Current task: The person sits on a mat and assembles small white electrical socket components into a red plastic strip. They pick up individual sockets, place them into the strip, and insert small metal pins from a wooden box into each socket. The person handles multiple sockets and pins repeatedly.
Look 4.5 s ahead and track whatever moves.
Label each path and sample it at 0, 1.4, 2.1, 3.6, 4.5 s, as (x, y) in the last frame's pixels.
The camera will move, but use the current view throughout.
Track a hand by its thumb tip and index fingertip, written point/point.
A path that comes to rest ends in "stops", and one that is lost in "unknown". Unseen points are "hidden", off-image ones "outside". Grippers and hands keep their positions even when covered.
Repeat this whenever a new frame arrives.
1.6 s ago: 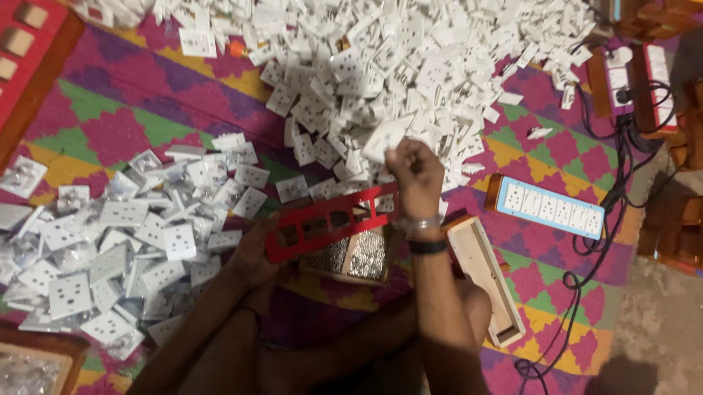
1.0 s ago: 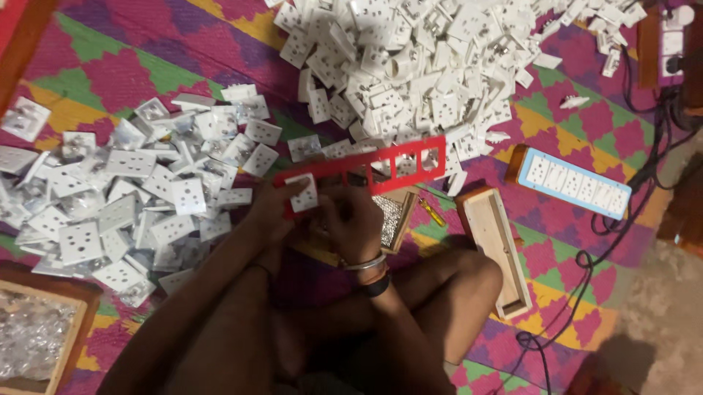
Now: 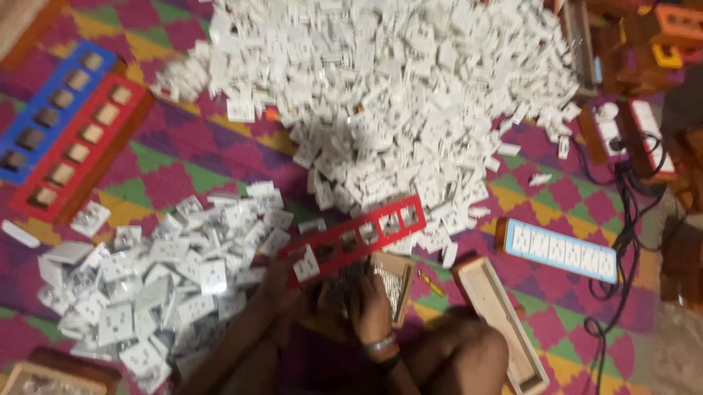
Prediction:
red plastic strip with six openings: (354, 240) (357, 225) (359, 229) (358, 228) (350, 226)
white square socket: (305, 263) (310, 247) (311, 253) (309, 248) (302, 248)
left hand: (302, 248)/(314, 231) (312, 237)/(321, 220) (313, 240)/(323, 223) (304, 234)/(319, 219) (294, 230)/(318, 220)
right hand: (352, 291)/(352, 284) (314, 266)/(316, 264) (315, 264)/(316, 269) (344, 276)/(343, 270) (307, 242)/(307, 235)

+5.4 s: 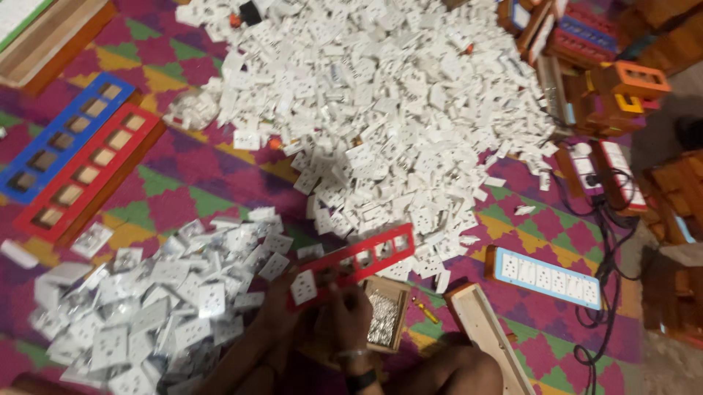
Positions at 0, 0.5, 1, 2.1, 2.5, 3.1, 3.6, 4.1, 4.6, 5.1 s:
red plastic strip with six openings: (351, 264) (376, 278) (388, 282) (341, 232) (350, 241) (353, 250) (351, 244) stops
white square socket: (303, 287) (322, 293) (329, 293) (296, 274) (306, 280) stops
left hand: (292, 269)/(313, 260) (375, 273)/(386, 272) (386, 277)/(391, 272) (285, 287)/(287, 267) (297, 294)/(295, 270) (298, 297)/(297, 275) stops
right hand: (335, 286)/(339, 297) (387, 290)/(384, 282) (392, 284)/(387, 288) (362, 335)/(364, 318) (359, 337)/(359, 323) (363, 336)/(366, 331) (331, 310)/(331, 306) (318, 296)/(321, 295) (315, 297)/(319, 292) (313, 299)/(319, 297)

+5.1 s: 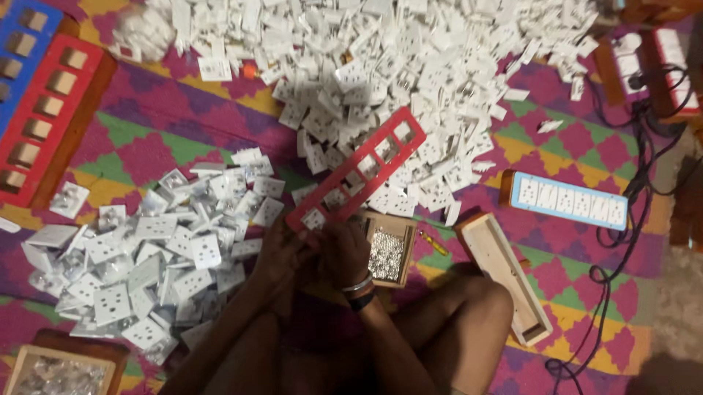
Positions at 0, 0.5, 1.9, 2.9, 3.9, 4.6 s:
right hand: (322, 234)/(327, 232) (320, 231)/(331, 226) (326, 234)/(328, 227) (334, 257)/(332, 233) (370, 259)/(364, 250) (367, 268)/(369, 261)

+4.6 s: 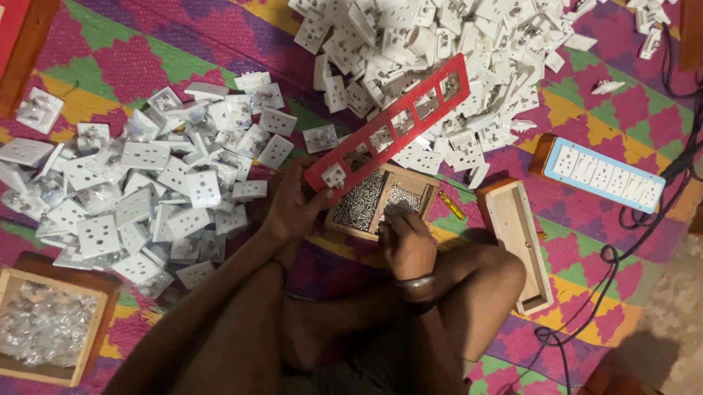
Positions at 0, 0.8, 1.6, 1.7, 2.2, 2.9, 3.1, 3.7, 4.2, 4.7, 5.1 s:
red plastic strip with six openings: (388, 127) (386, 129) (385, 136) (385, 140) (392, 150) (417, 141) (405, 140) (401, 140) (402, 144) (413, 157) (408, 152)
white square socket: (333, 174) (334, 175) (332, 183) hidden hidden hidden hidden hidden hidden (344, 192) (319, 192)
left hand: (332, 190)/(320, 167) (333, 191)/(322, 164) (336, 198)/(325, 169) (338, 198)/(325, 170) (356, 193)/(358, 167) (340, 199)/(348, 171) (338, 194)/(337, 170) (340, 193)/(337, 170) (339, 193)/(337, 169) (333, 206)/(343, 187) (339, 204)/(325, 154)
right hand: (385, 225)/(389, 218) (385, 219)/(389, 216) (338, 180)/(334, 172) (340, 182)/(338, 174) (337, 199)/(345, 194) (366, 170)/(368, 171) (353, 169)/(366, 172) (357, 166)/(369, 175) (359, 169)/(368, 178) (397, 169)/(388, 187) (372, 203)/(366, 210)

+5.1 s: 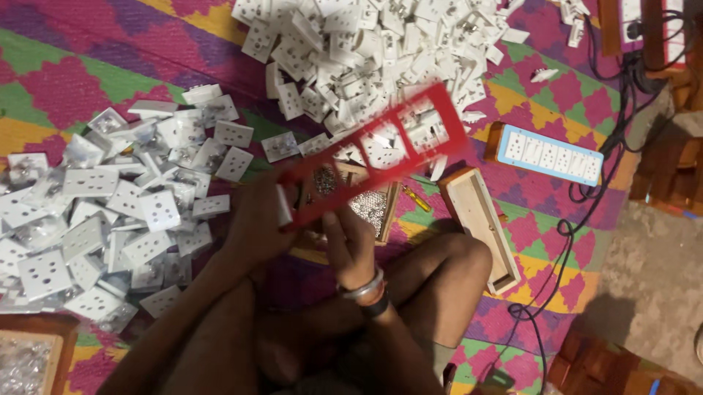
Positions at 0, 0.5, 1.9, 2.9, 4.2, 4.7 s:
red plastic strip with six openings: (368, 157) (322, 121) (335, 142) (340, 185) (335, 191) (338, 193)
white square socket: (283, 205) (261, 196) (264, 200) (274, 211) stops
narrow white switch: hidden hidden (394, 172) (285, 201) (289, 202) (291, 205)
narrow white switch: hidden hidden hidden hidden (331, 197) (302, 202)
left hand: (305, 214)/(286, 166) (288, 203)/(253, 160) (289, 204)/(258, 160) (286, 226)/(279, 168) stops
right hand: (338, 211)/(333, 218) (358, 154)/(365, 139) (383, 182)/(404, 169) (299, 200)/(286, 182) (353, 190)/(351, 184) (305, 200)/(307, 187)

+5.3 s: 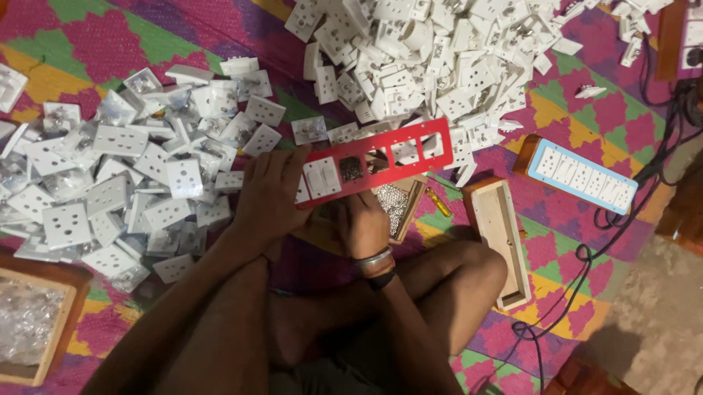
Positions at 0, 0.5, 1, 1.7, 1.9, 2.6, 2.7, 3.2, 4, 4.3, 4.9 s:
red plastic strip with six openings: (366, 163) (363, 169) (361, 167) (361, 175) (359, 174) (361, 177) (363, 173) (361, 176) (361, 169) (361, 171) (353, 163)
left hand: (316, 201)/(305, 149) (316, 202)/(304, 148) (314, 204)/(304, 150) (308, 208)/(308, 156) (308, 206)/(308, 155) (308, 209)/(308, 155) (308, 210)/(308, 156) (309, 211)/(307, 156) (313, 208)/(323, 164) (313, 209)/(322, 165) (309, 204)/(307, 156)
right hand: (341, 207)/(343, 195) (351, 208)/(352, 204) (344, 228)/(338, 221) (337, 205)/(336, 201) (336, 203)/(338, 204) (341, 198)/(346, 207) (340, 199)/(343, 203) (340, 199)/(344, 201) (341, 193)/(346, 199) (338, 194)/(348, 198) (353, 190)/(353, 191)

